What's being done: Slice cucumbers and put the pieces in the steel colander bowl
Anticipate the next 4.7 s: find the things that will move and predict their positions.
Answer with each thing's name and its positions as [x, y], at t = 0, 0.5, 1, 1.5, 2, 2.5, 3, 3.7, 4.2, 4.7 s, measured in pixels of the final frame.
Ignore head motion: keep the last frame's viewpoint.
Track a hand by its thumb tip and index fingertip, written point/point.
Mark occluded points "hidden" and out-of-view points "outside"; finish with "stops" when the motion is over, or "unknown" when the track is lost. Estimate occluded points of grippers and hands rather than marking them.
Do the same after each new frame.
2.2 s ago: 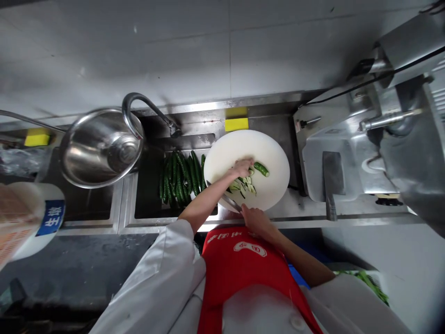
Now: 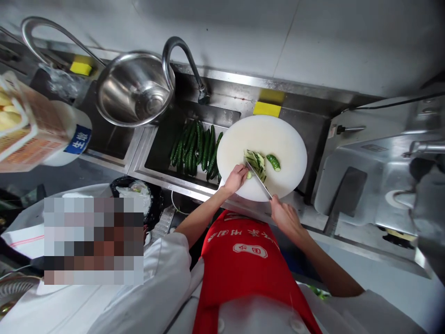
steel cleaver: [259, 182] [258, 180] [255, 179] [254, 178] [251, 174] [252, 177] [251, 177] [257, 174] [248, 188] [253, 176]
cucumber piece: [273, 161] [273, 161] [273, 161] [273, 161] [273, 161] [273, 161] [273, 161] [273, 161] [276, 164] [236, 145]
left hand: [249, 173]/[252, 173] [247, 173]/[251, 174] [247, 176]/[249, 174] [245, 176]/[248, 174] [244, 176]/[247, 174] [243, 175]/[247, 173] [242, 176]/[247, 175] [242, 172]/[245, 172] [270, 161]/[276, 162] [242, 145]/[239, 142]
right hand: [272, 204]/[272, 199] [269, 202]/[271, 199] [268, 202]/[270, 200] [266, 200]/[268, 199] [264, 199]/[266, 198] [263, 199]/[266, 198] [262, 199]/[264, 199] [269, 197]/[271, 198] [259, 203]/[261, 204] [266, 194]/[267, 196]

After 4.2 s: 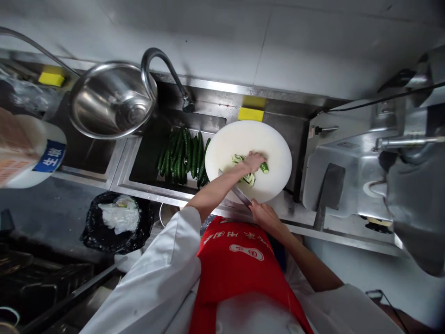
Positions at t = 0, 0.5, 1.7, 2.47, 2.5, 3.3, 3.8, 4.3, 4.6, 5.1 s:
steel cleaver: [238, 193] [243, 180] [248, 183] [250, 183] [251, 183] [249, 184] [249, 186] [246, 183] stops
cucumber piece: [264, 166] [222, 151] [242, 188] [245, 189] [246, 189] [242, 190] stops
left hand: [257, 164]/[263, 164] [228, 151]/[225, 148] [242, 187]/[241, 186] [245, 187]/[244, 185] [246, 188]/[245, 185] [240, 188]/[241, 186] stops
right hand: [251, 206]/[252, 207] [256, 197]/[258, 199] [265, 201]/[267, 200] [265, 201]/[269, 200] [265, 201]/[269, 200] [264, 199]/[266, 200] [269, 208]/[268, 204] [264, 204]/[264, 203] stops

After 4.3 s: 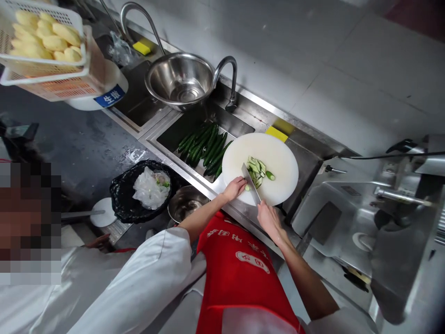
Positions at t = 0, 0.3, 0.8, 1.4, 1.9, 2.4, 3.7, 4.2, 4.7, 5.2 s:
steel cleaver: [251, 185] [250, 185] [249, 184] [249, 184] [248, 184] [253, 185] [245, 197] [249, 188] stops
left hand: [245, 185]/[248, 186] [245, 185]/[247, 185] [244, 185]/[247, 186] [243, 185]/[247, 185] [242, 186]/[246, 186] [223, 200]/[227, 198] [188, 267]/[191, 267] [236, 198]/[240, 197] [242, 192]/[246, 190] [241, 193]/[246, 190]

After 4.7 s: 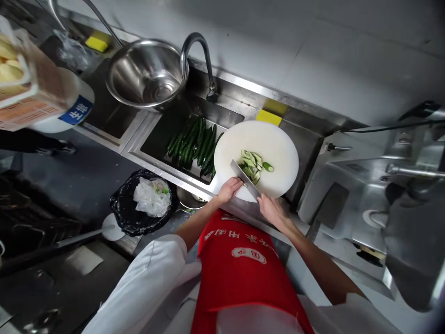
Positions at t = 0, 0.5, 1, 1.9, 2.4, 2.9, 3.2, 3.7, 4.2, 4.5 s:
short cucumber piece: [268, 167] [268, 167] [268, 167] [274, 154] [235, 174] stops
left hand: [241, 187]/[245, 183] [240, 188]/[245, 183] [240, 188]/[245, 184] [271, 153]/[270, 150] [236, 169]/[232, 176] [238, 176]/[239, 178] [237, 177]/[240, 177] stops
right hand: [259, 198]/[262, 200] [260, 200]/[262, 201] [258, 198]/[261, 200] [262, 202]/[262, 203] [260, 199]/[260, 201] [260, 208]/[257, 200] [259, 209]/[256, 201] [255, 207]/[257, 203] stops

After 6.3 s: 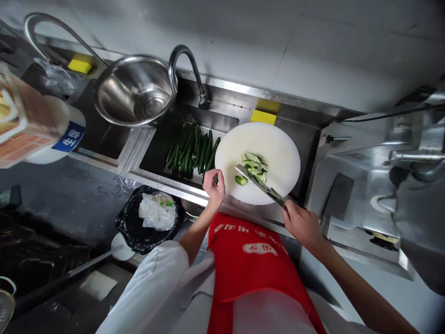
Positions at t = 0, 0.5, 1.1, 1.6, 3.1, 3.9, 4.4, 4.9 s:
steel cleaver: [259, 184] [260, 186] [307, 192] [276, 181] hidden [255, 139] [274, 164] [260, 158]
pile of cucumber slices: [254, 167] [254, 167] [256, 170] [255, 167] [120, 97] [133, 91] stops
left hand: [226, 177]/[228, 173] [274, 211]/[285, 191] [257, 180]/[252, 163] [268, 182]/[269, 164] [118, 58]/[115, 46] [188, 130]/[193, 129] [229, 147]/[233, 146] [222, 147]/[222, 139]
right hand: [281, 209]/[285, 210] [283, 206]/[282, 198] [323, 219]/[325, 218] [274, 198]/[274, 204] unknown

